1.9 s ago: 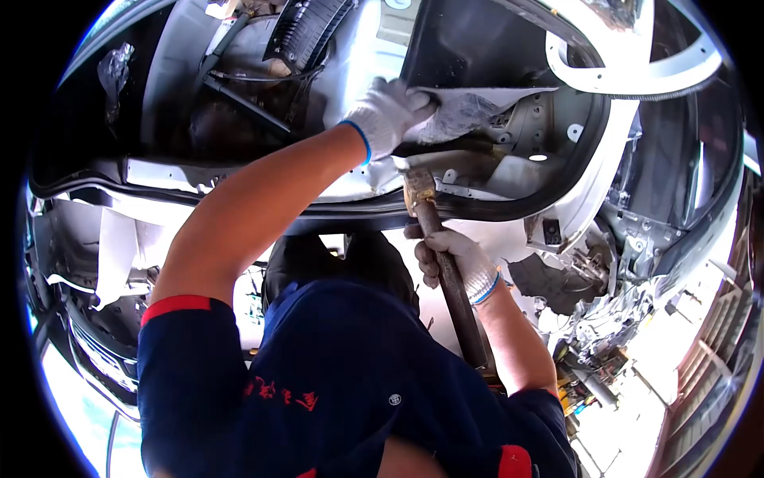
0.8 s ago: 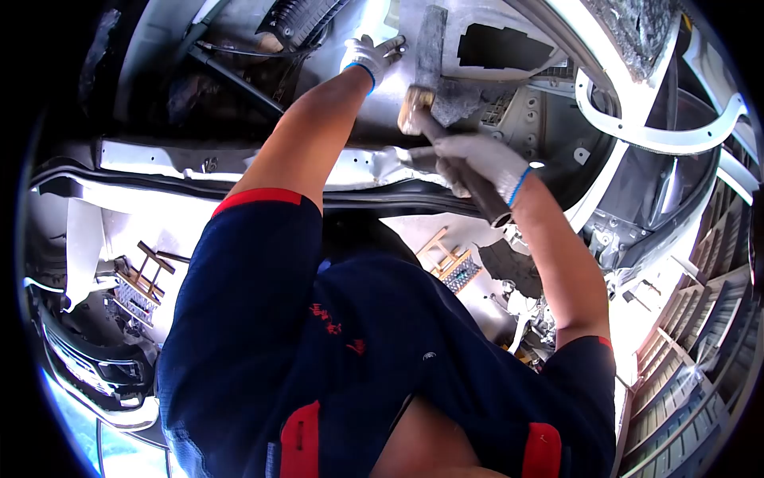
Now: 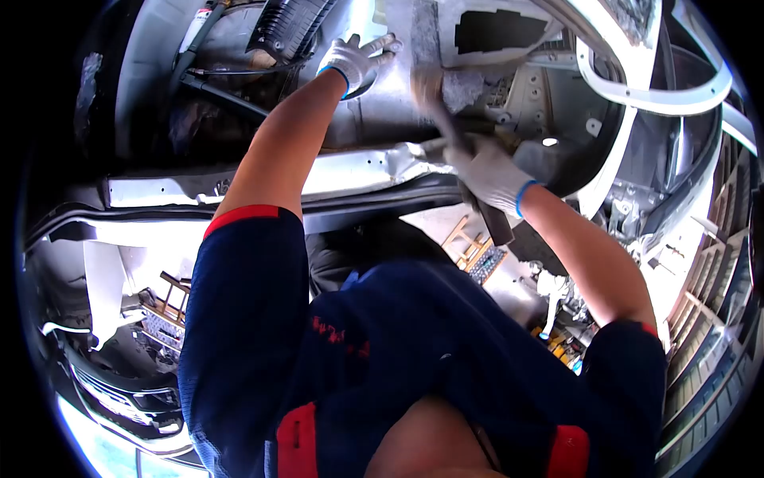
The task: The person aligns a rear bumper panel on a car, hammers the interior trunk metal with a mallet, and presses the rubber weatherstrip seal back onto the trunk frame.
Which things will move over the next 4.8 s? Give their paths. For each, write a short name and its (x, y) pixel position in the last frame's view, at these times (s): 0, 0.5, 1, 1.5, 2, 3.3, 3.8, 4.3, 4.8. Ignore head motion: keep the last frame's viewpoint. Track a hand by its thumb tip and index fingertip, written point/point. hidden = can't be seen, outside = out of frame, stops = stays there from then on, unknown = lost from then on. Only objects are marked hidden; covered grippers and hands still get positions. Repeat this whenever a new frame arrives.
short sledge hammer with metal handle: (454, 137) (449, 176) (459, 151) (465, 169) (451, 194) (432, 136) (427, 145) (427, 186) (432, 175)
grey and black felt trunk liner: (448, 57) (439, 59) (442, 56) (440, 53) (439, 53) (431, 51) (431, 51) (435, 59) (434, 71)
right hand: (447, 142)/(457, 156) (442, 159)/(457, 166) (454, 143)/(458, 167) (452, 184)/(456, 206) (438, 207)/(446, 224) (427, 181)/(442, 190) (428, 190)/(438, 190) (426, 228)/(430, 231) (407, 208)/(409, 213)

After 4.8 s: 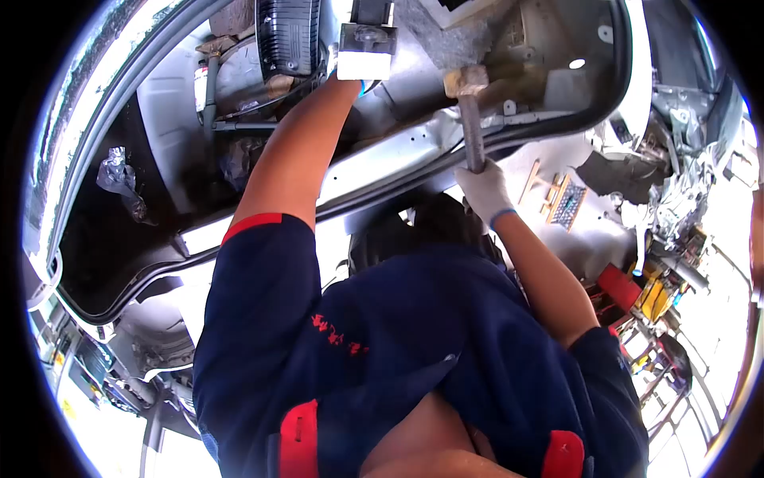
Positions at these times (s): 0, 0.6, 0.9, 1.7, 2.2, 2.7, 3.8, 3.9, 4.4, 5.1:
short sledge hammer with metal handle: (473, 134) (473, 134) (449, 133) (446, 93) (478, 109) (435, 150) (457, 128) (451, 130) (422, 138) (395, 91)
grey and black felt trunk liner: (436, 33) (422, 45) (439, 31) (416, 32) (426, 33) (442, 28) (490, 27) (490, 27) (462, 16) (464, 15)
left hand: (363, 60)/(386, 39) (374, 52)/(390, 35) (375, 54)/(388, 38) (368, 62)/(389, 39) (364, 63)/(389, 38) (377, 81)/(401, 53) (466, 142)/(460, 147) (464, 141)/(460, 146) (435, 152)/(429, 143) (409, 100)/(406, 95)
right hand: (459, 173)/(463, 177) (446, 163)/(450, 163) (428, 166)/(432, 168) (420, 132)/(433, 129) (445, 147)/(453, 147) (409, 169)/(412, 182) (439, 181)/(460, 161) (464, 167)/(467, 161) (368, 11)/(432, 7) outside

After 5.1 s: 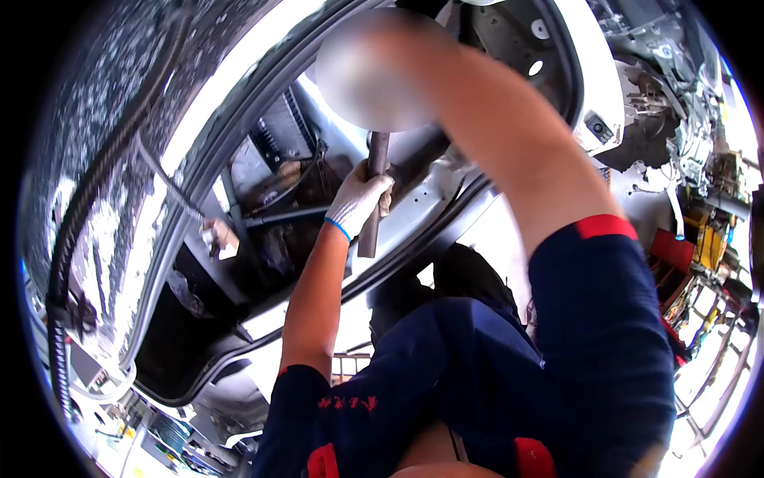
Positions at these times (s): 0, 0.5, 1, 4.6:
short sledge hammer with metal handle: (376, 173) (379, 180) (391, 179) hidden
grey and black felt trunk liner: (412, 66) (390, 84) (403, 86) hidden
left hand: (390, 177)/(388, 172) (393, 191)/(391, 184) (407, 184)/(405, 179) unknown
right hand: (323, 69)/(335, 55) (355, 64)/(367, 59) (337, 63)/(351, 61) unknown

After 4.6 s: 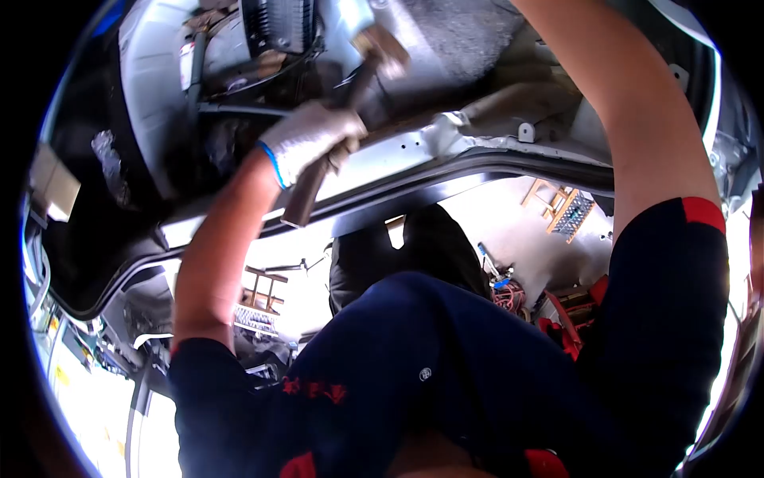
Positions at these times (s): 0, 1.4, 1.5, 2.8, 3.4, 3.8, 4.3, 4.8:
short sledge hammer with metal handle: hidden hidden (316, 165) (344, 111) (418, 22) (461, 23) hidden hidden
grey and black felt trunk liner: hidden hidden (435, 38) (532, 36) (538, 78) (538, 78) hidden hidden

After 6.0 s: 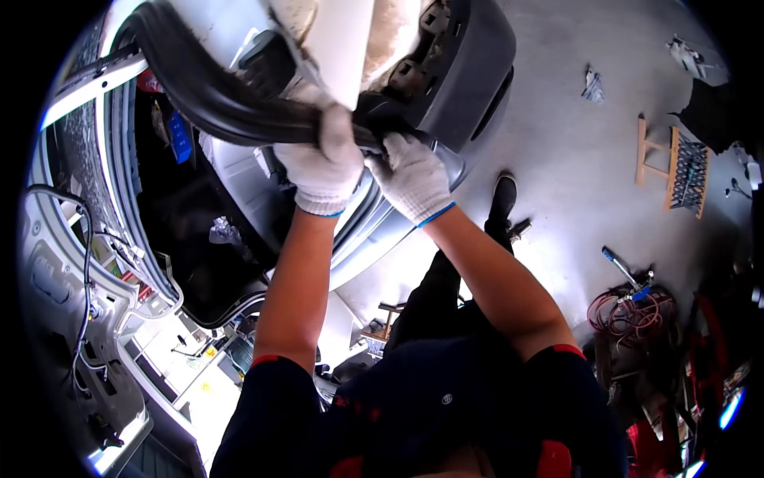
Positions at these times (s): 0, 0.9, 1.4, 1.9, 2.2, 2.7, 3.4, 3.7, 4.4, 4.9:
left hand: (338, 109)/(317, 95) (371, 131)/(358, 137) (359, 140)/(348, 134) (364, 145)/(356, 140) (370, 142)/(362, 139) (367, 141)/(349, 140) (379, 110)/(365, 95) (400, 127)/(368, 88) (405, 161)/(368, 131) (397, 150)/(373, 133)
right hand: (370, 161)/(386, 141) (362, 142)/(368, 123) (363, 147)/(364, 124) (369, 156)/(362, 134) (381, 150)/(367, 131) (379, 154)/(375, 134) (379, 143)/(385, 137) (385, 143)/(390, 135) (375, 145)/(380, 138) (369, 143)/(386, 149)

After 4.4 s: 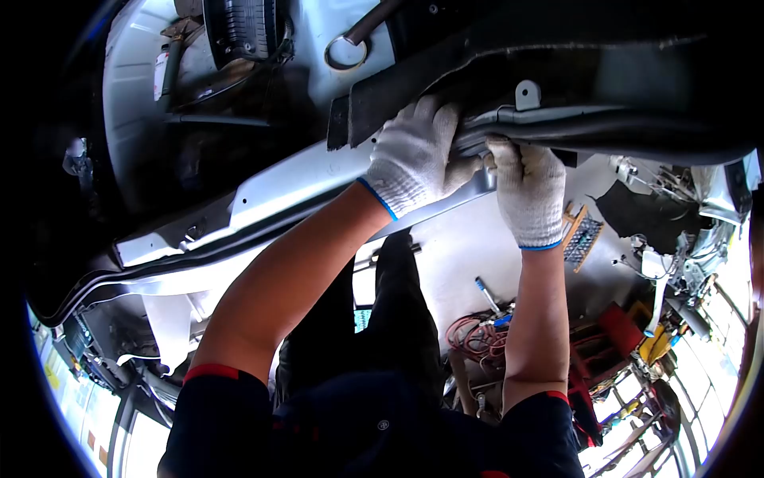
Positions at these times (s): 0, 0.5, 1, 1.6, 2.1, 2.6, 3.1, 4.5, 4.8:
left hand: (469, 165)/(450, 104) (473, 149)/(449, 110) (469, 158)/(447, 111) (373, 196)/(368, 167) (393, 187)/(390, 165) (399, 184)/(390, 167) (387, 177)/(378, 162) (484, 119)/(463, 101) (421, 149)/(421, 121)
right hand: (489, 137)/(488, 130) (517, 139)/(511, 155) (497, 126)/(505, 137) (441, 144)/(448, 164) (405, 194)/(413, 186) (418, 195)/(410, 194) (434, 201)/(422, 198) (449, 207)/(445, 205) (450, 222)/(447, 218)

